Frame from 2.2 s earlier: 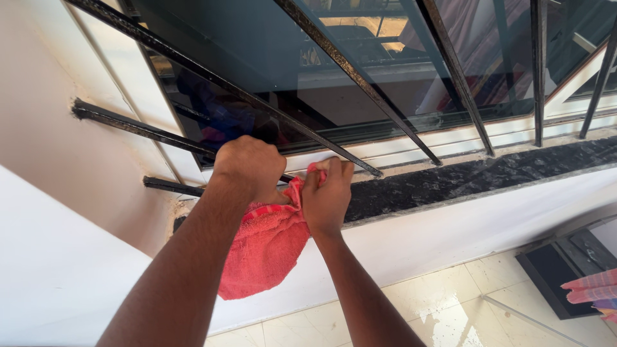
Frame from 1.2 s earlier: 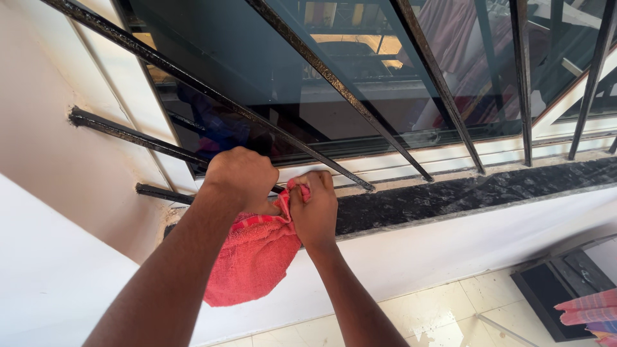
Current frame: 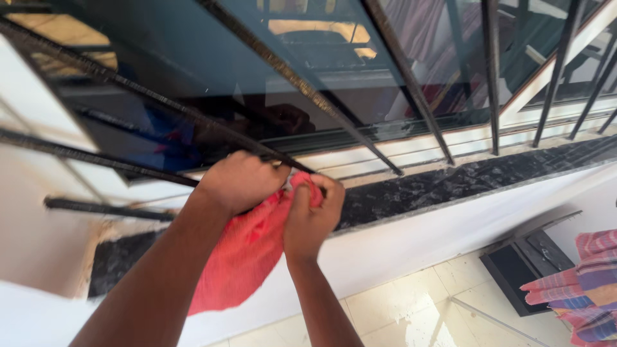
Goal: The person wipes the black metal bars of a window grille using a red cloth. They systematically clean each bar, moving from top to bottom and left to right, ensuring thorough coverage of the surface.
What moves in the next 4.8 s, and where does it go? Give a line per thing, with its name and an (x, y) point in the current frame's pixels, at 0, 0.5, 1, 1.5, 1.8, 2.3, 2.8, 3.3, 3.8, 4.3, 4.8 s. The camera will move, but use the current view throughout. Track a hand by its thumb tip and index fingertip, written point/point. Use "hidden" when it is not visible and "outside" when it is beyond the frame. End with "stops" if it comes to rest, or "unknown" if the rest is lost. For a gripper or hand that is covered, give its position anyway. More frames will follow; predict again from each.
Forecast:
red cloth: (246, 251) (293, 240) (315, 243) (311, 244) (310, 245) (308, 248) (306, 250) (316, 250) (327, 242) (325, 242) (322, 235)
left hand: (272, 182)/(273, 176) (268, 184)/(274, 177) (263, 189)/(273, 177) (264, 189)/(273, 177) (264, 188)/(275, 178) (272, 184)/(276, 180) (272, 190)/(275, 185) (287, 196)/(277, 187) (291, 185)/(283, 184) (294, 187)/(289, 180) (269, 183)/(267, 186)
right hand: (309, 190)/(315, 186) (332, 178)/(326, 169) (335, 178)/(336, 172) (330, 180)/(331, 170) (336, 171)/(339, 155) (322, 178)/(317, 162) (326, 184)/(319, 167) (325, 176)/(323, 165) (313, 176)/(313, 169) (319, 199)/(328, 174) (313, 191)/(317, 167)

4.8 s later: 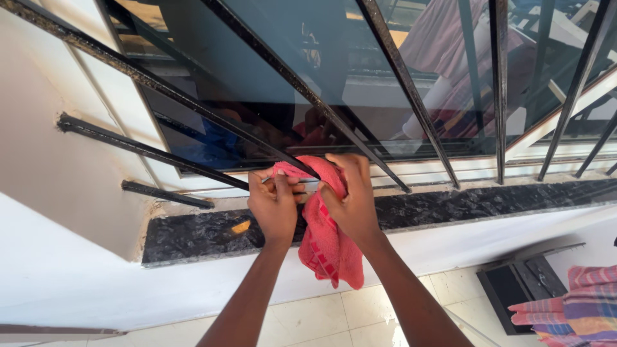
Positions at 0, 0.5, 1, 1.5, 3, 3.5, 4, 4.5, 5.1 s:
red cloth: (326, 227) (324, 225) (333, 201) (324, 205) (286, 174) (290, 179) (294, 186) (286, 206) (268, 221)
left hand: (283, 172)/(280, 174) (289, 175)/(282, 168) (274, 178)/(273, 175) (229, 187)/(235, 172) (223, 183)/(208, 176) (280, 174)/(263, 147) (279, 154)/(275, 147) (246, 115)/(254, 140) (131, 67)/(199, 108)
right hand: (324, 185)/(330, 164) (314, 171)/(298, 154) (294, 203)/(285, 170) (249, 177)/(243, 166) (297, 161)/(308, 139) (304, 155)/(300, 146) (302, 159)/(303, 140) (267, 146)/(270, 122) (263, 149)/(269, 138)

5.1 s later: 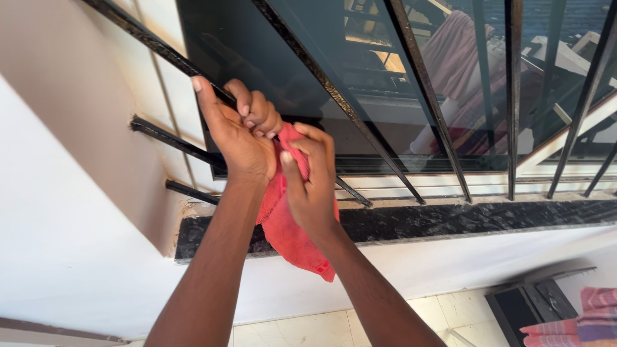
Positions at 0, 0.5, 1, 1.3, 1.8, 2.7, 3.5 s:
red cloth: (289, 217) (287, 211) (284, 208) (280, 211) (281, 225) (296, 228) (301, 231)
left hand: (191, 84)/(238, 118) (185, 83)/(238, 118) (184, 81)/(235, 112) (183, 82)/(233, 114) (183, 82)/(235, 115) (176, 84)/(233, 120) (174, 88)/(230, 123)
right hand: (288, 155)/(294, 146) (282, 148)/(285, 118) (289, 146)/(294, 138) (278, 148)/(285, 138) (276, 147)/(278, 115) (308, 165)/(316, 152) (341, 200)/(342, 175)

